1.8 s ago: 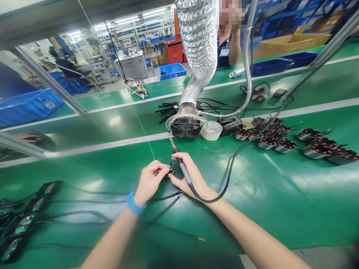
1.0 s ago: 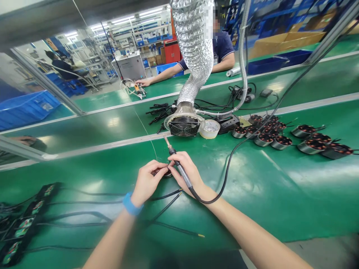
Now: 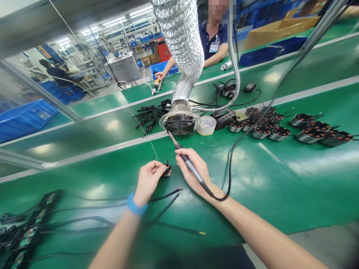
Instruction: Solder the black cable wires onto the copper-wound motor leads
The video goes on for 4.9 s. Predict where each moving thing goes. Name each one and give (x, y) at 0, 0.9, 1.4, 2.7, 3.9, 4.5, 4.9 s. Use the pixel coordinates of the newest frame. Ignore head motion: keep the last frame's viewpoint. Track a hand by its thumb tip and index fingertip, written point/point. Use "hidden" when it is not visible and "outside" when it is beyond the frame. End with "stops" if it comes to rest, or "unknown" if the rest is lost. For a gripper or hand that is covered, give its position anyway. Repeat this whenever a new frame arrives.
grey soldering iron: (191, 166) (205, 170) (208, 168) (199, 169) (175, 174) (172, 174) (188, 167)
black cable: (101, 200) (102, 199) (103, 198) (101, 200) (93, 207) (94, 205) (97, 204)
right hand: (179, 158)/(176, 153) (187, 164)/(183, 171) (190, 162)/(185, 168) (186, 161)/(181, 163) (170, 170)/(161, 164) (169, 172)/(157, 166) (178, 162)/(174, 158)

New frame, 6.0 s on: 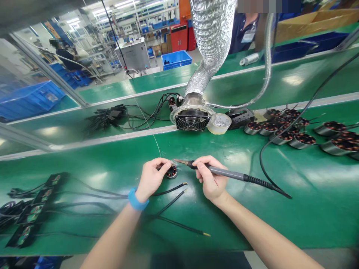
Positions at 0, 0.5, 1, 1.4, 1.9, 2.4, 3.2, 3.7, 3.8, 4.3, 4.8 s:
grey soldering iron: (218, 171) (194, 169) (183, 168) (185, 162) (186, 163) (188, 163) (188, 163) (186, 162) (186, 162) (187, 162) (191, 160)
copper-wound motor stator: (171, 171) (171, 171) (173, 169) (177, 160) (174, 159) stops
black cable: (101, 191) (102, 191) (101, 191) (104, 195) (103, 199) (101, 199) (99, 198) (100, 197) (98, 197) (96, 199) (103, 194)
thin solder wire: (158, 146) (158, 147) (157, 146) (152, 142) (170, 138) (167, 141) (166, 138) (166, 141) (164, 141) (159, 140) (167, 141)
left hand: (172, 163)/(173, 166) (172, 163)/(173, 165) (170, 163)/(172, 166) (169, 162)/(167, 167) (179, 155)/(173, 162) (178, 166)/(169, 165) (177, 164)/(170, 162) (171, 163)/(171, 168) (170, 163)/(169, 170) (172, 164)/(169, 165) (174, 158)/(171, 161)
right hand: (199, 162)/(194, 167) (183, 164)/(180, 156) (172, 176)/(171, 157) (183, 168)/(175, 154) (185, 168)/(176, 157) (186, 167)/(178, 154) (186, 166)/(178, 152) (186, 167)/(177, 154) (186, 166)/(177, 154) (183, 165)/(178, 152) (176, 166)/(178, 152)

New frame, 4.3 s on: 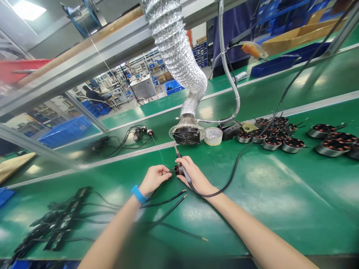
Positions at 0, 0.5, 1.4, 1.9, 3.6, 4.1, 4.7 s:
grey soldering iron: (185, 171) (188, 170) (258, 167) (274, 152) (196, 178) (200, 177) (200, 175)
copper-wound motor stator: (179, 170) (178, 171) (176, 168) (168, 150) stops
black cable: (112, 205) (118, 201) (117, 197) (117, 195) (127, 189) stops
thin solder wire: (160, 154) (167, 154) (160, 144) (156, 138) hidden (156, 158) (162, 148)
left hand: (172, 174)/(171, 175) (173, 169)/(171, 171) (175, 165)/(174, 170) (164, 158)/(164, 159) (177, 177)/(179, 183) (178, 174)/(177, 182) (188, 164)/(185, 172)
right hand: (182, 175)/(175, 163) (176, 176)/(176, 163) (248, 156)/(238, 145) (282, 155)/(266, 139) (195, 178)/(188, 169) (188, 182)/(190, 167) (187, 182)/(191, 165)

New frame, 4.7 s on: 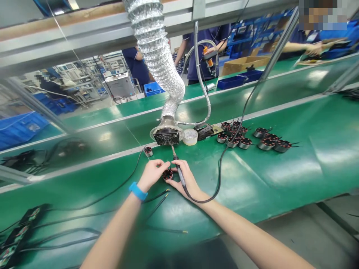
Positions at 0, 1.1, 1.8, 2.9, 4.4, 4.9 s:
grey soldering iron: (180, 173) (181, 173) (177, 173) (167, 173) (164, 178) (164, 180)
copper-wound motor stator: (168, 175) (168, 175) (168, 175) (161, 176) hidden (155, 182)
black cable: (95, 214) (95, 214) (83, 219) (88, 213) hidden hidden
thin solder wire: (143, 149) (149, 150) (140, 161) stops
left hand: (169, 163)/(166, 171) (172, 173)/(171, 175) (158, 182)/(157, 184) (155, 178)/(155, 180) (151, 178)/(149, 180) (149, 178)/(147, 179)
right hand: (168, 181)/(172, 164) (168, 180)/(172, 164) (167, 179)/(167, 165) (157, 176)/(156, 166) (154, 181)/(154, 172) (152, 184)/(154, 171)

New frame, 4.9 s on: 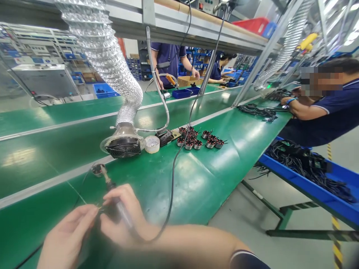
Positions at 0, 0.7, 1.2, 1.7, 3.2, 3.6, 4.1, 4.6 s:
grey soldering iron: (121, 208) (123, 204) (132, 192) (142, 195) (147, 192) (145, 194) (145, 195) (128, 195)
copper-wound motor stator: (109, 211) (114, 209) (117, 199) stops
thin solder wire: (77, 193) (93, 188) (72, 195) (71, 197) (71, 198) (70, 198) (70, 198) (78, 190)
left hand: (98, 210)/(96, 212) (108, 211)/(106, 219) (105, 207)/(104, 213) (104, 206)/(103, 212) (103, 206)/(103, 212) (103, 206)/(104, 212) (103, 205)/(103, 212) (102, 206)/(107, 210)
right hand: (102, 220)/(104, 201) (114, 205)/(105, 198) (119, 191)/(115, 185) (125, 196)/(121, 205) (131, 189)/(126, 194) (128, 193)/(123, 199) (129, 192)/(124, 196) (118, 205)/(112, 187)

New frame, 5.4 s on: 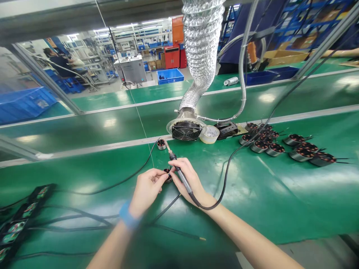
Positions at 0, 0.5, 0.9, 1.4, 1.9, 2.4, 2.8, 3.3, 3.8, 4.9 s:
grey soldering iron: (181, 176) (183, 180) (211, 182) (208, 181) (212, 178) (203, 179) (179, 178) (181, 181) (177, 180) (206, 178)
black cable: (98, 217) (105, 215) (108, 212) (106, 211) (107, 211) (106, 211) (106, 214) (104, 214) (106, 214) (108, 212)
thin solder wire: (151, 157) (152, 158) (151, 157) (151, 157) (152, 157) (152, 157) (153, 156) (157, 155) stops
right hand: (174, 172)/(168, 164) (176, 174)/(169, 167) (193, 174)/(188, 178) (191, 174)/(186, 178) (195, 171)/(189, 174) (187, 171)/(181, 171) (173, 173)/(164, 164) (174, 174)/(166, 166) (173, 175)/(164, 167) (191, 171)/(186, 175)

